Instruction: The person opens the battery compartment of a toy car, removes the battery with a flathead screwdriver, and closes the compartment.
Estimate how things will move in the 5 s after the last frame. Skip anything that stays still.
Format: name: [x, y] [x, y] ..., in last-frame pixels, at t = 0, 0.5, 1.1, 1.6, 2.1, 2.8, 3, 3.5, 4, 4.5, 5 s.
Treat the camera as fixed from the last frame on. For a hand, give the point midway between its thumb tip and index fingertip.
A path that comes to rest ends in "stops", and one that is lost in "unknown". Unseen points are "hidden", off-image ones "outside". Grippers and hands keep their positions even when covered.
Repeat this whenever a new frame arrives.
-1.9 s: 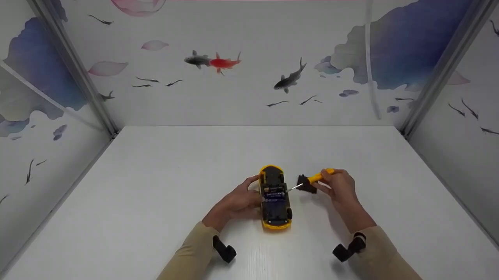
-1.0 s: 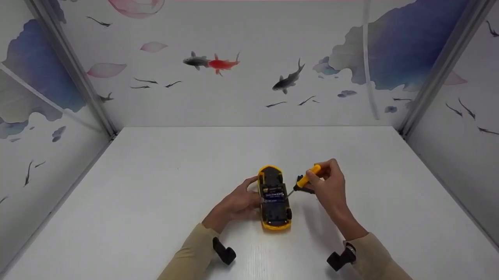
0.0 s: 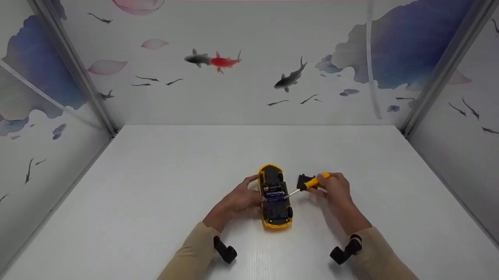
yellow-handled screwdriver: [310, 184] [315, 177] [329, 176] [337, 180] [342, 180] [347, 182] [347, 181] [343, 184] [331, 183] stops
right hand: [323, 175] [328, 165] [337, 159] [340, 162] [341, 163] [346, 167] [346, 168] [344, 171] [323, 168] [303, 172] [296, 171]

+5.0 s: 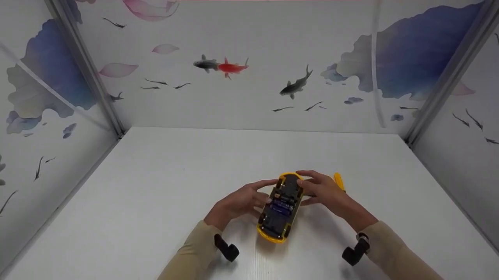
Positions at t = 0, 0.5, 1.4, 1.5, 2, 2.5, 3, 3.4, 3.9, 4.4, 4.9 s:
yellow toy car: [281, 207] [284, 202] [292, 187] [292, 188] [289, 195] [288, 200] [288, 204] [289, 208] stops
black and gold battery: [284, 198] [284, 198] [284, 198] [284, 198] [284, 198] [284, 198] [284, 198] [284, 198] [293, 212] [294, 210] [289, 211]
left hand: [278, 191] [278, 188] [271, 185] [270, 185] [270, 189] [270, 194] [270, 197] [271, 201] stops
right hand: [300, 177] [309, 178] [325, 181] [324, 182] [320, 193] [319, 198] [316, 197] [300, 200] [297, 207] stops

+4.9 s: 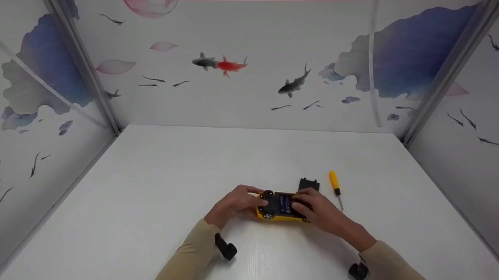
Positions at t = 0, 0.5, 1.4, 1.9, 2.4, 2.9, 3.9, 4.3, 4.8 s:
black and gold battery: [292, 205] [292, 204] [298, 182] [301, 181] [318, 180] [322, 187] [317, 190] stops
right hand: [294, 202] [294, 203] [299, 178] [303, 173] [317, 173] [323, 180] [312, 179] [296, 191] [286, 205]

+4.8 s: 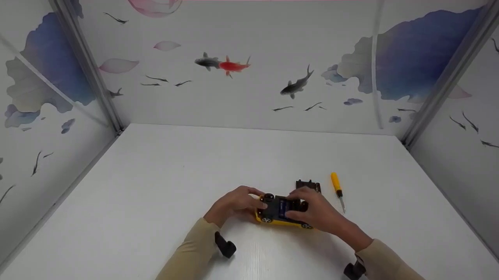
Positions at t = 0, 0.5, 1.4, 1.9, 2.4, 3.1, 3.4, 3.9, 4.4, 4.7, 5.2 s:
blue-purple battery: [287, 208] [286, 207] [286, 209] [286, 204] [292, 193] [307, 188] [314, 185] [325, 184] [327, 184] [325, 185] [324, 189]
right hand: [288, 206] [287, 208] [287, 215] [287, 202] [294, 193] [309, 181] [316, 180] [327, 176] [328, 177] [326, 178] [325, 183]

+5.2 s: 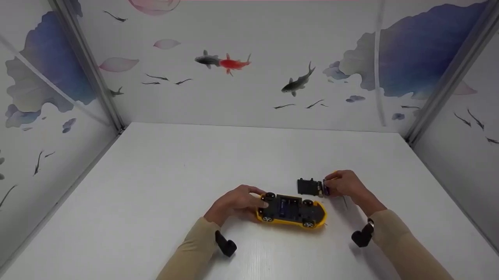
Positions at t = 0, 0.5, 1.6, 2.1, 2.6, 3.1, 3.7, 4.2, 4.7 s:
right hand: [327, 181] [327, 179] [292, 194] [284, 205] [283, 207] [283, 206] [282, 213] [284, 216] [286, 205]

